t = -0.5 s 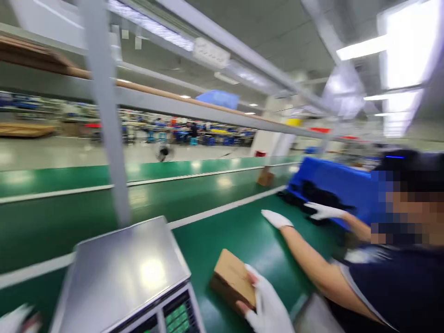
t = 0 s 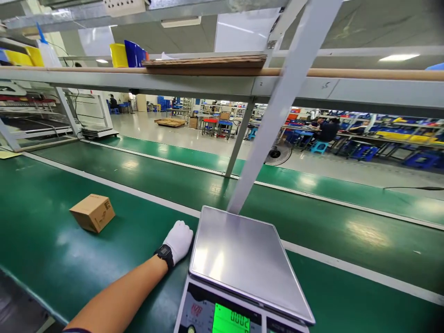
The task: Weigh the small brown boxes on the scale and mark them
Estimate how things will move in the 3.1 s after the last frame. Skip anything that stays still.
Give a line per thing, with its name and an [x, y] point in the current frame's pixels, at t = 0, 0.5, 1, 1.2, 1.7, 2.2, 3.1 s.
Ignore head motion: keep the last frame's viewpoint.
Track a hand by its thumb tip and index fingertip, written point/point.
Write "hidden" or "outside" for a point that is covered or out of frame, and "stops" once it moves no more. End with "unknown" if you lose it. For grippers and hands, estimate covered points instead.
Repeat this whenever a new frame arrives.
small brown cardboard box: outside [303, 267] [249, 242] stops
white marker pen: hidden [350, 291] [360, 321] [363, 331] [384, 290] [300, 214] [289, 210]
left hand: [187, 235]/[187, 239] [186, 230]/[182, 235] [187, 226]/[182, 233] [188, 227]/[183, 233] [217, 234]/[201, 212] [259, 257]/[249, 220] [260, 258]/[251, 221]

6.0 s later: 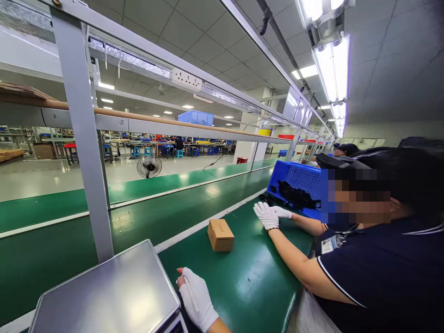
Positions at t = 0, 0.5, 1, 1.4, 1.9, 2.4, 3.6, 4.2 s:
small brown cardboard box: [221, 235] [194, 258] [185, 264] [151, 271] [118, 303] [118, 303] [121, 292] [121, 293]
white marker pen: [190, 291] [206, 255] [195, 265] [165, 265] [192, 275] [213, 283] [122, 243] [123, 242]
right hand: [182, 277]/[176, 273] [201, 251]/[205, 236] [191, 261]/[190, 243] [157, 259]/[158, 239] [190, 265]/[190, 268] [191, 281]/[193, 292] [95, 268]/[106, 289] [97, 267]/[109, 283]

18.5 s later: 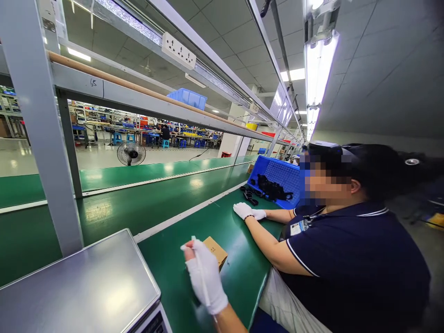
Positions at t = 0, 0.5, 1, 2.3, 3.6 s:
small brown cardboard box: [214, 254] [214, 254] [196, 265] [107, 290] [110, 270]
white marker pen: [201, 272] [234, 296] [203, 269] [187, 264] [98, 231]
right hand: [187, 246]/[185, 250] [214, 285]/[222, 259] [198, 270]/[197, 245] [175, 270]/[176, 281] [58, 259]/[76, 281]

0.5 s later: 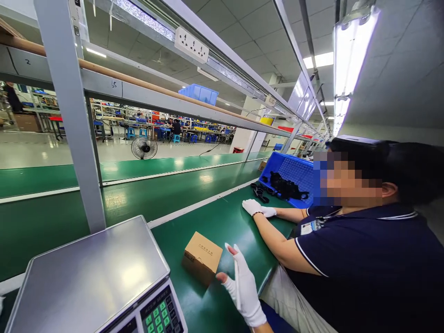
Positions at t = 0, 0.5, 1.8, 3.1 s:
small brown cardboard box: [203, 258] [202, 249] [126, 263] [128, 248]
white marker pen: [237, 280] [209, 254] [194, 249] [121, 212]
right hand: [218, 269]/[227, 248] [204, 255]/[204, 234] [183, 253]/[183, 263] [92, 230]/[105, 249]

